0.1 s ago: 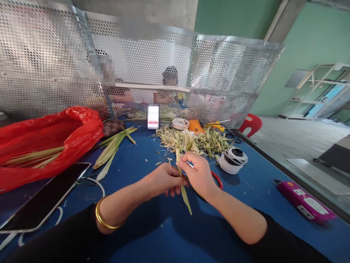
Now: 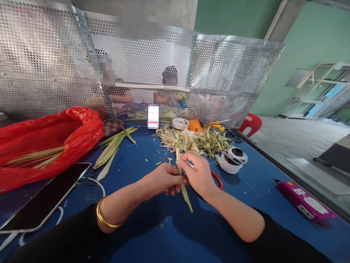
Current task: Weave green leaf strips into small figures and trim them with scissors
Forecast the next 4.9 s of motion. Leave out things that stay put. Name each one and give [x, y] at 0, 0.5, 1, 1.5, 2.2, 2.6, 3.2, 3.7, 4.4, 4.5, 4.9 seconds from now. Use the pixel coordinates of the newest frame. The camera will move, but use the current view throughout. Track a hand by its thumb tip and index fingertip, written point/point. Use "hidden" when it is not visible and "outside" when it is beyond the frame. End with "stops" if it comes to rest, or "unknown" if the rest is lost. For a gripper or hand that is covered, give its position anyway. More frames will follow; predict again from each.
woven green leaf strip figure: [180, 175] [173, 154] [173, 153] [178, 156] [175, 157] [177, 157] [178, 157] [178, 158] [176, 153] [173, 146] [173, 152]
left hand: [189, 181]/[184, 189] [174, 149]/[179, 153] [177, 151]/[175, 155] [175, 152]/[179, 154] [175, 156]/[177, 153] [179, 157]/[177, 154] [178, 155]/[182, 154] [177, 154]/[183, 157] [176, 154]/[179, 152] [173, 152]/[175, 147] [176, 156]/[175, 149]
right hand: [179, 160]/[181, 168] [179, 158]/[184, 168] [181, 161]/[181, 171] [182, 157]/[181, 164] [183, 157]/[182, 161] [178, 157]/[176, 158] [181, 158]/[178, 159] [187, 155]/[180, 148] [200, 141]/[196, 142] [197, 145]/[195, 147] [167, 170]/[169, 177]

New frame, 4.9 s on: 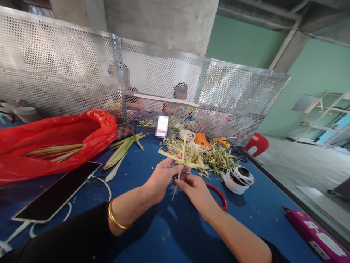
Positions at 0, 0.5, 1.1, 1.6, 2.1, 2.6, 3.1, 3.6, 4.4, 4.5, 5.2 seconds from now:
woven green leaf strip figure: [182, 162] [178, 160] [180, 160] [183, 164] [184, 164] [184, 168] [190, 176] [198, 179] [191, 187] [191, 185] [183, 171]
left hand: [185, 166]/[184, 160] [185, 163]/[182, 158] [186, 164]/[184, 157] [187, 169]/[188, 166] [188, 166]/[185, 159] [186, 169]/[183, 164] [194, 179]/[191, 177] [186, 175]/[192, 165] [200, 190]/[195, 201] [198, 187]/[193, 200] [185, 164]/[186, 173]
right hand: [175, 179]/[176, 187] [195, 166]/[192, 167] [196, 165]/[194, 164] [182, 179]/[186, 190] [194, 166]/[194, 159] [192, 171]/[192, 179] [191, 168]/[192, 174] [201, 162]/[199, 167] [188, 175]/[193, 182] [188, 174]/[191, 181] [189, 177]/[187, 182]

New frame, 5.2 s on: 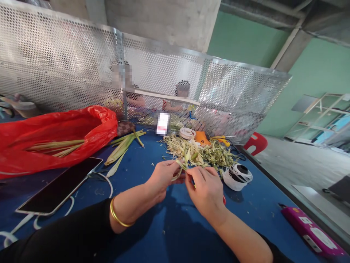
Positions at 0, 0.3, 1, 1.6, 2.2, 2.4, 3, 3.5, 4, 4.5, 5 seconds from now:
left hand: [186, 161]/[186, 169] [187, 161]/[189, 161] [187, 164]/[188, 163] [189, 166]/[189, 163] [189, 167]/[189, 161] [186, 164]/[186, 162] [192, 171]/[194, 173] [196, 173]/[195, 170] [188, 165]/[186, 162] [186, 164]/[186, 163] [187, 168]/[180, 166]
right hand: [189, 173]/[187, 178] [190, 172]/[187, 174] [183, 178]/[177, 174] [189, 169]/[188, 172] [188, 165]/[188, 171] [192, 166]/[192, 153] [192, 165]/[194, 171] [190, 165]/[192, 171] [189, 170]/[186, 174] [196, 160]/[194, 161] [191, 164]/[190, 163]

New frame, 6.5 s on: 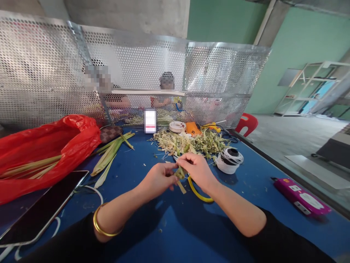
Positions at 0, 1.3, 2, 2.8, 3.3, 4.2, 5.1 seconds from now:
woven green leaf strip figure: [179, 173] [177, 169] [163, 155] [172, 163] [174, 162] [167, 157] [170, 156]
left hand: [180, 179]/[182, 180] [180, 165]/[183, 171] [169, 151]/[168, 157] [176, 157]/[173, 170] [178, 159]/[179, 165] [173, 155]/[174, 154] [173, 156]/[173, 156]
right hand: [179, 160]/[178, 166] [185, 149]/[183, 157] [177, 160]/[177, 167] [165, 175]/[161, 182] [170, 167]/[169, 180] [173, 171]/[174, 180] [177, 166]/[181, 177]

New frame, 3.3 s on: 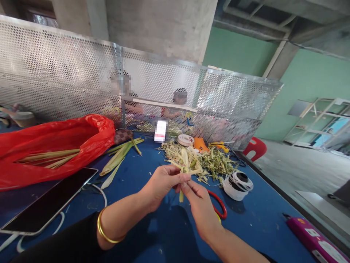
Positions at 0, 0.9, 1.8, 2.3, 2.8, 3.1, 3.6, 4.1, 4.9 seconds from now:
woven green leaf strip figure: [185, 175] [179, 169] [182, 168] [186, 174] [188, 179] [187, 181] [188, 188] [192, 188] [192, 187]
left hand: [191, 174]/[190, 180] [186, 168]/[186, 167] [185, 169]/[184, 169] [188, 170]/[183, 180] [192, 185]/[191, 186] [194, 190]/[191, 193] [190, 198]/[180, 200] [196, 183]/[186, 199] [199, 198]/[197, 192]
right hand: [182, 180]/[179, 193] [185, 185]/[184, 195] [188, 180]/[191, 192] [191, 170]/[191, 177] [195, 170]/[196, 178] [191, 174]/[190, 167] [189, 175]/[192, 184] [190, 173]/[193, 183] [193, 171]/[198, 182]

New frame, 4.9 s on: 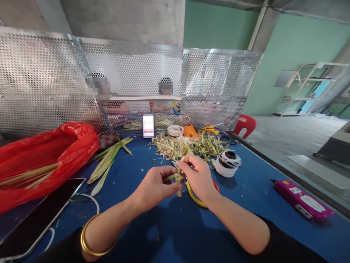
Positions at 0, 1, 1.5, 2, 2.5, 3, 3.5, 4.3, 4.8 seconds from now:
woven green leaf strip figure: [178, 177] [179, 173] [179, 176] [182, 176] [180, 182] [178, 185] [167, 163] stops
left hand: [185, 186]/[184, 180] [183, 176]/[182, 174] [183, 182]/[182, 175] [183, 175]/[181, 178] [183, 183]/[185, 186] [183, 181]/[187, 192] [168, 158]/[171, 159] [170, 161]/[171, 158] [168, 156]/[171, 163]
right hand: [179, 161]/[184, 171] [181, 160]/[187, 170] [180, 161]/[187, 171] [178, 161]/[183, 170] [176, 166]/[179, 174] [173, 169]/[174, 176] [166, 180]/[170, 187] [166, 182]/[167, 191] [171, 170]/[173, 173]

